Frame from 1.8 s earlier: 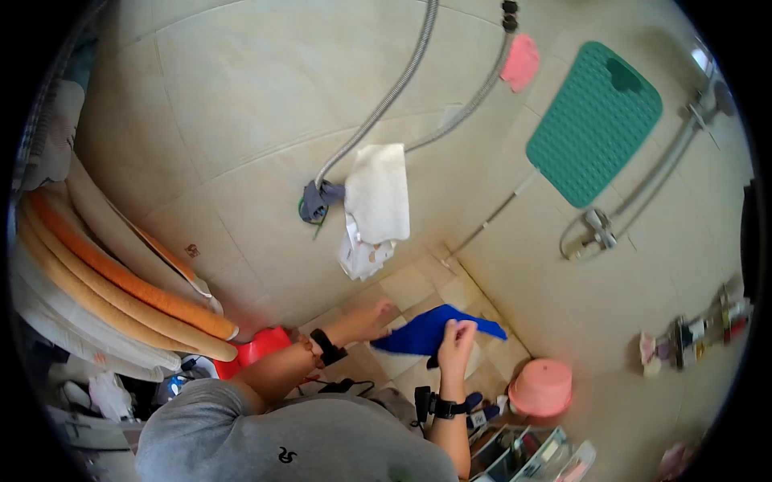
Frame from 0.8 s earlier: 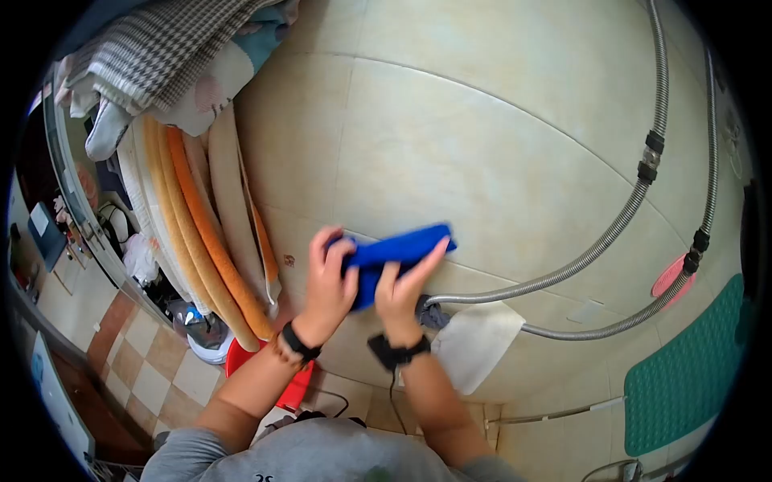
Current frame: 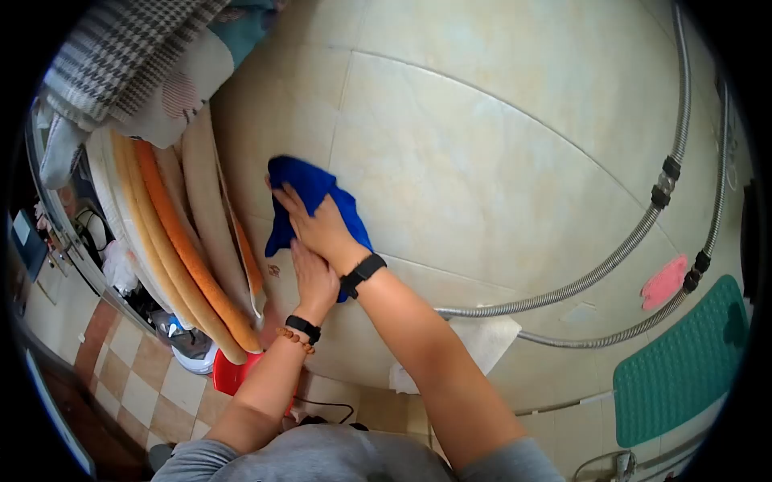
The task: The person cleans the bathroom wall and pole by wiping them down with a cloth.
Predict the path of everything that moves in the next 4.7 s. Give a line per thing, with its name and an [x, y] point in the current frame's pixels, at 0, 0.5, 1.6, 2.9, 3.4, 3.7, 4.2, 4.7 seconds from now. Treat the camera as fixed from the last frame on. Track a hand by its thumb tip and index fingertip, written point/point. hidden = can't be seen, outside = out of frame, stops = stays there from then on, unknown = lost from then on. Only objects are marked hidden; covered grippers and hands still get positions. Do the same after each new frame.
blue cloth: [316, 205] [452, 115] [328, 293] [590, 246] [634, 251] [613, 293] [656, 248] [569, 329]
left hand: [335, 253]/[313, 227] [456, 131]/[427, 90] [324, 307]/[310, 290] [590, 281]/[582, 265] [613, 286]/[626, 263] [588, 320]/[596, 304] [646, 272]/[656, 256] [561, 345]/[565, 332]
right hand: [292, 210]/[273, 183] [470, 76]/[520, 41] [317, 302]/[313, 292] [589, 241]/[601, 218] [651, 240]/[673, 228] [627, 282]/[649, 273] [675, 227]/[694, 220] [573, 321]/[593, 307]

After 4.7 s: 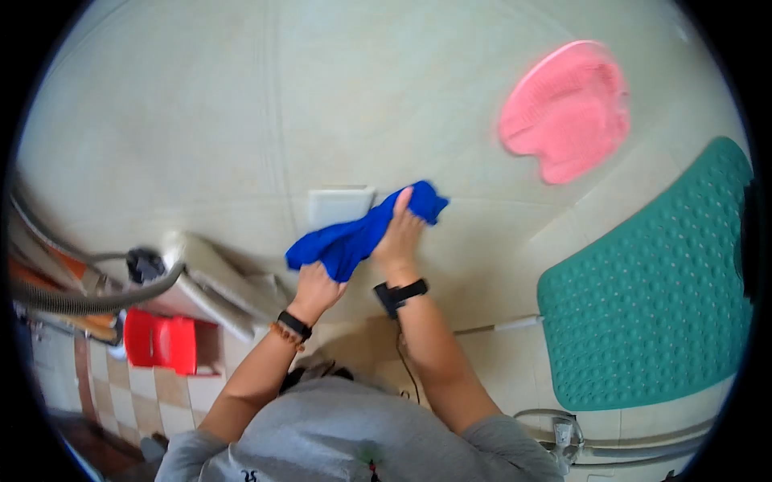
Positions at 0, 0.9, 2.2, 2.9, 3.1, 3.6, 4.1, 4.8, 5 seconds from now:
blue cloth: [359, 236] [320, 223] [356, 221] [501, 206] [494, 227] [367, 252] [316, 257] [459, 245] [424, 259]
left hand: [351, 265]/[351, 242] [338, 237]/[333, 217] [351, 229]/[350, 210] [518, 215]/[528, 195] [483, 233]/[491, 220] [339, 260]/[338, 253] [314, 259]/[309, 249] [445, 259]/[458, 255] [410, 268]/[420, 265]
right hand: [373, 219]/[408, 189] [325, 230]/[325, 197] [386, 212]/[408, 176] [522, 187]/[542, 173] [528, 200]/[538, 190] [419, 229]/[421, 216] [342, 257]/[351, 233] [518, 239]/[519, 230] [470, 258]/[472, 254]

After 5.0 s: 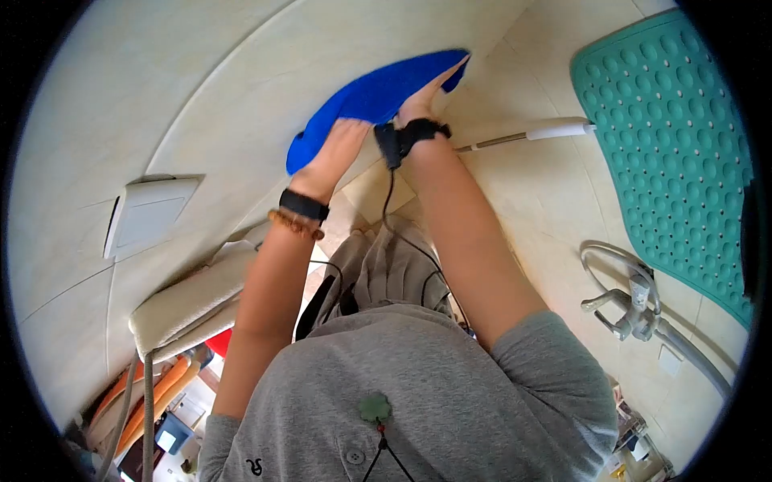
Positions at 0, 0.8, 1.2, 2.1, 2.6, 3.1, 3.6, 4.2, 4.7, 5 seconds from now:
blue cloth: [372, 99] [282, 204] [387, 100] [291, 183] [310, 179] [411, 92] [335, 167] [303, 190] [405, 116] [379, 145]
left hand: [355, 129]/[368, 114] [264, 229]/[264, 211] [369, 138]/[371, 125] [283, 188]/[264, 190] [302, 187]/[286, 183] [399, 118]/[403, 109] [320, 176]/[312, 168] [298, 194]/[286, 192] [397, 141]/[399, 136] [375, 161]/[376, 154]
right hand: [446, 60]/[449, 49] [323, 166]/[330, 162] [448, 40]/[480, 21] [293, 185]/[286, 177] [322, 180]/[307, 165] [464, 70]/[471, 53] [354, 144]/[367, 133] [313, 199]/[303, 193] [451, 100]/[422, 81] [405, 133]/[398, 118]

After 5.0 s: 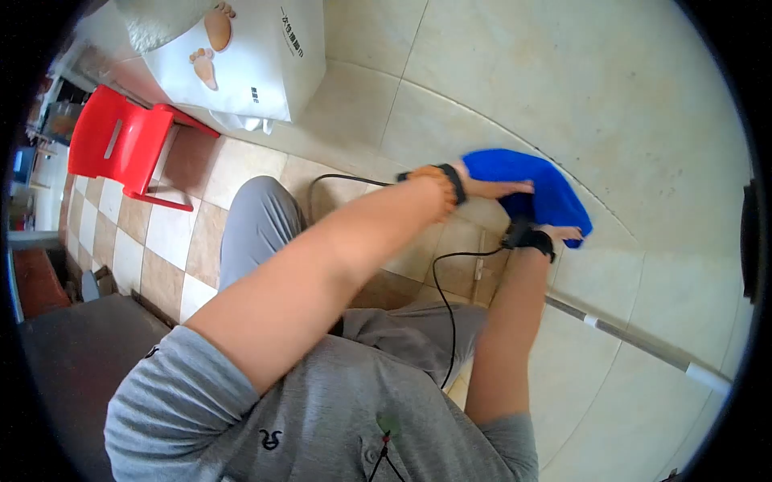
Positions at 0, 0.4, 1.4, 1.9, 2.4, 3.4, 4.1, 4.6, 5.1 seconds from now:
blue cloth: [540, 188] [399, 122] [434, 120] [592, 204] [522, 194] [625, 403] [634, 428] [641, 424] [572, 354]
metal pole with white handle: [615, 331] [615, 331] [615, 331] [615, 331] [615, 331] [615, 331] [617, 406] [637, 369] [460, 166]
left hand: [527, 195]/[535, 190] [371, 119]/[365, 94] [417, 134]/[414, 117] [569, 203]/[584, 201] [488, 187]/[516, 187] [615, 375]/[630, 368] [602, 396]/[624, 392] [592, 395]/[614, 385] [482, 330]/[464, 316]
right hand: [590, 218]/[572, 195] [436, 121]/[494, 141] [430, 125]/[441, 96] [621, 223]/[636, 235] [534, 212]/[538, 215] [636, 408]/[640, 405] [658, 440]/[657, 454] [653, 460]/[667, 447] [683, 406]/[710, 394]

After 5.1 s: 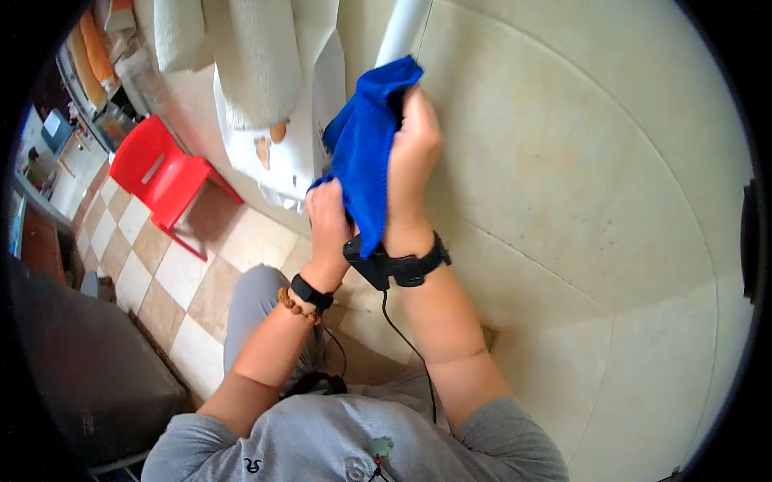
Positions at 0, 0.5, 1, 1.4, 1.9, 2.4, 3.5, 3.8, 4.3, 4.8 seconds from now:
blue cloth: [365, 145] [454, 244] [651, 275] [674, 336] [592, 481] [640, 345] [559, 477] [528, 477] [584, 362] [528, 341]
metal pole with white handle: [367, 151] [329, 157] stops
left hand: [362, 202]/[344, 180] [406, 274]/[399, 242] [629, 261]/[640, 232] [657, 326]/[673, 303] [592, 462]/[597, 449] [607, 364]/[622, 336] [553, 473]/[578, 451] [523, 457]/[539, 456] [566, 356]/[580, 348] [493, 348]/[490, 351]
right hand: [386, 102]/[388, 86] [464, 223]/[458, 207] [693, 240]/[722, 232] [707, 323]/[712, 319] outside [662, 333]/[658, 332] outside outside [595, 352]/[611, 343] [531, 332]/[546, 324]

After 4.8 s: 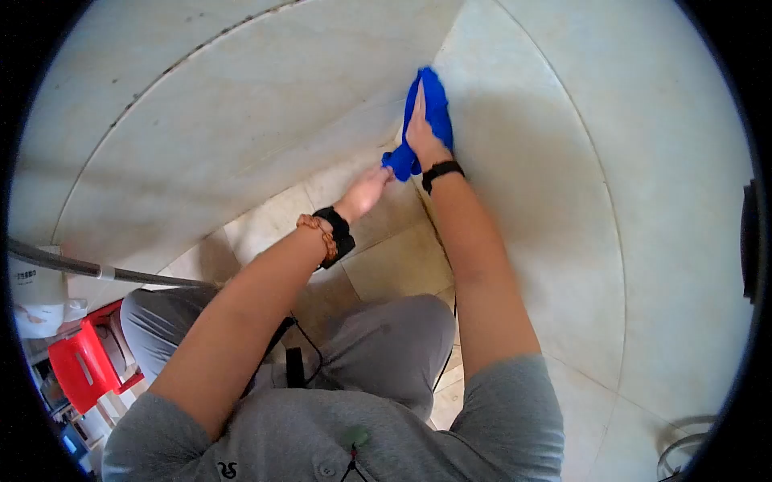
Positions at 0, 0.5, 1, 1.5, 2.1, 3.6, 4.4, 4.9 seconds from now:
blue cloth: [425, 120] [425, 135] [421, 138] [393, 133] [452, 71] [400, 91] [345, 122] [447, 131]
left hand: [387, 169]/[393, 173] [375, 171]/[384, 178] [374, 171]/[378, 178] [329, 107]/[344, 89] [382, 109]/[396, 39] [191, 22]/outside [174, 33]/outside [162, 35]/outside
right hand: [418, 109]/[425, 82] [424, 135]/[427, 131] [418, 128]/[415, 106] [434, 158]/[422, 140] [428, 63]/[497, 53] [419, 90]/[434, 87] [332, 125]/[342, 115] [430, 135]/[426, 115]

